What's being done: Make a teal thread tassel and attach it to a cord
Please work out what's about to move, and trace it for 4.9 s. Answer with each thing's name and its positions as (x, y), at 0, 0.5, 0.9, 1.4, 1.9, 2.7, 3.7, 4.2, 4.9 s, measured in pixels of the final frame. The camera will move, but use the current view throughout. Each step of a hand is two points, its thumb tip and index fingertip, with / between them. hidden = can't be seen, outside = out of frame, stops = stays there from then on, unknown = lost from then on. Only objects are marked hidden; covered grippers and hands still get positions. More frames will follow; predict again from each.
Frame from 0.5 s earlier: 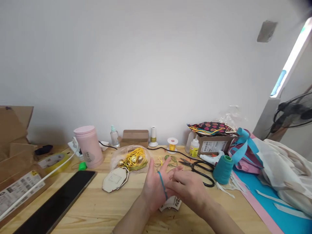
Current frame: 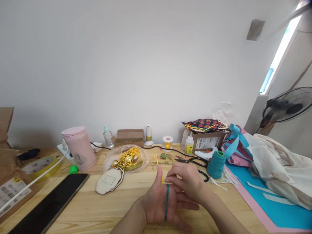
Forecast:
teal thread cone: (216, 164) (216, 164) (216, 164) (216, 164) (216, 164) (216, 164) (252, 177) (283, 177) (224, 168)
looped bundle of teal thread: (167, 202) (160, 193) (152, 160) (161, 171) (178, 156) (162, 144) (115, 124) (121, 137) (132, 161)
left hand: (161, 166)/(195, 193) (147, 160)/(178, 160) (134, 143)/(152, 133) (154, 150)/(166, 146) (182, 131)/(198, 137) (166, 124)/(163, 134) (114, 114)/(110, 115) unknown
right hand: (166, 178)/(168, 181) (164, 177)/(162, 183) (166, 175)/(165, 177) (173, 172)/(173, 173) (193, 136)/(191, 138) (209, 114)/(207, 112) (260, 189)/(244, 169) (292, 185)/(272, 167) (189, 147)/(180, 138)

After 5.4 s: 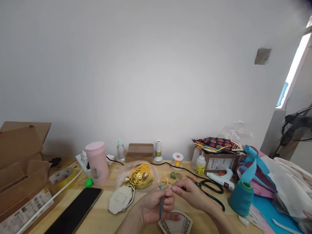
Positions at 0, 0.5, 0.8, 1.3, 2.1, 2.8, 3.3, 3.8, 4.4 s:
looped bundle of teal thread: (160, 204) (168, 219) (170, 226) (163, 181) (176, 207) (167, 202) (172, 208) (170, 197) (168, 193)
left hand: (172, 186)/(169, 196) (160, 180)/(185, 197) (164, 184)/(194, 210) (146, 160)/(168, 154) (169, 174)/(191, 191) (179, 186)/(184, 192) (189, 199)/(190, 208) (159, 170)/(177, 168) (165, 170)/(175, 174)
right hand: (172, 188)/(172, 199) (174, 193)/(173, 196) (171, 193)/(171, 195) (170, 192)/(167, 198) (175, 190)/(173, 190) (179, 184)/(177, 187) (182, 184)/(182, 189) (175, 190)/(174, 195) (174, 196)/(176, 195)

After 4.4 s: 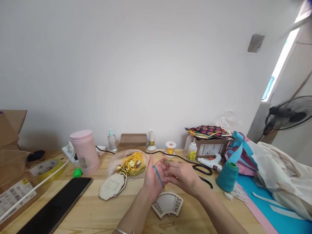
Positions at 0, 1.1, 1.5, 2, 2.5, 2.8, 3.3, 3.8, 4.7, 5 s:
looped bundle of teal thread: (158, 177) (168, 171) hidden hidden hidden hidden (154, 175) (153, 174) (155, 180) (152, 176)
left hand: (156, 156)/(166, 159) (166, 149)/(171, 159) (179, 144)/(177, 159) (171, 141)/(169, 155) (149, 151)/(144, 163) (146, 160)/(140, 175) (151, 150)/(162, 147) (143, 155)/(156, 149) (139, 159)/(160, 149) (138, 158)/(151, 149)

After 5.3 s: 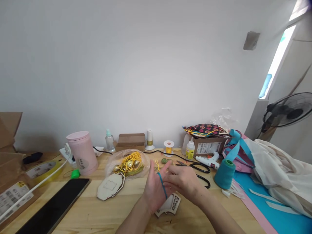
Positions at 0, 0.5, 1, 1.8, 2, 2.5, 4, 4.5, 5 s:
teal thread cone: (225, 174) (225, 174) (225, 174) (225, 174) (225, 174) (225, 174) (242, 173) (224, 172) (224, 172)
looped bundle of teal thread: (163, 185) (171, 202) (169, 182) hidden hidden hidden hidden hidden (163, 171)
left hand: (155, 160)/(172, 160) (167, 167)/(195, 192) (179, 175)/(178, 195) (171, 168)/(171, 186) (166, 163)/(166, 178) (164, 163)/(162, 175) unknown
right hand: (165, 182)/(166, 182) (168, 177)/(168, 178) (192, 152)/(197, 158) (211, 124)/(217, 128) (216, 140)/(221, 145) (207, 92)/(208, 96) (249, 183)/(234, 165) (198, 165)/(192, 153) (182, 165)/(175, 176)

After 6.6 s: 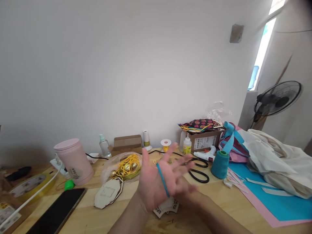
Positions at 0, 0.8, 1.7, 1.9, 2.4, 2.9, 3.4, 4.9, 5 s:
teal thread cone: (220, 164) (220, 164) (220, 164) (220, 164) (220, 164) (220, 164) (220, 164) (254, 141) (262, 141)
looped bundle of teal thread: (163, 179) (176, 203) (151, 177) (156, 180) (174, 206) (151, 178) (170, 191) hidden hidden
left hand: (148, 150)/(176, 145) (167, 169)/(197, 183) (133, 161)/(150, 151) (142, 160)/(158, 154) (168, 172)/(201, 199) (133, 162)/(149, 150) (162, 163)/(182, 167) (133, 158)/(132, 157) (123, 158)/(122, 157)
right hand: (170, 191)/(172, 185) (170, 180)/(172, 182) (164, 194)/(164, 197) (165, 190)/(164, 190) (172, 175)/(173, 177) (167, 188)/(168, 192) (168, 186)/(169, 186) (265, 130)/(264, 133) unknown

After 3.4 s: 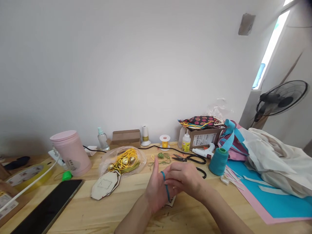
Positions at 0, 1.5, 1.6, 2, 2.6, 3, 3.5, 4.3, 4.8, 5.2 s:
teal thread cone: (218, 161) (256, 139) (265, 140) (287, 143) (215, 161) stops
looped bundle of teal thread: (166, 186) hidden hidden hidden hidden (148, 167) (164, 191) (145, 170) (160, 179) (157, 171)
left hand: (159, 158)/(180, 162) (130, 152)/(130, 150) (121, 151)/(119, 150) (118, 150)/(116, 148) (143, 152)/(144, 152) (161, 162)/(161, 169) (158, 160)/(183, 176) (128, 154)/(142, 143) (161, 157)/(172, 159) (172, 167)/(175, 171)
right hand: (165, 180)/(166, 180) (268, 128)/(267, 131) unknown

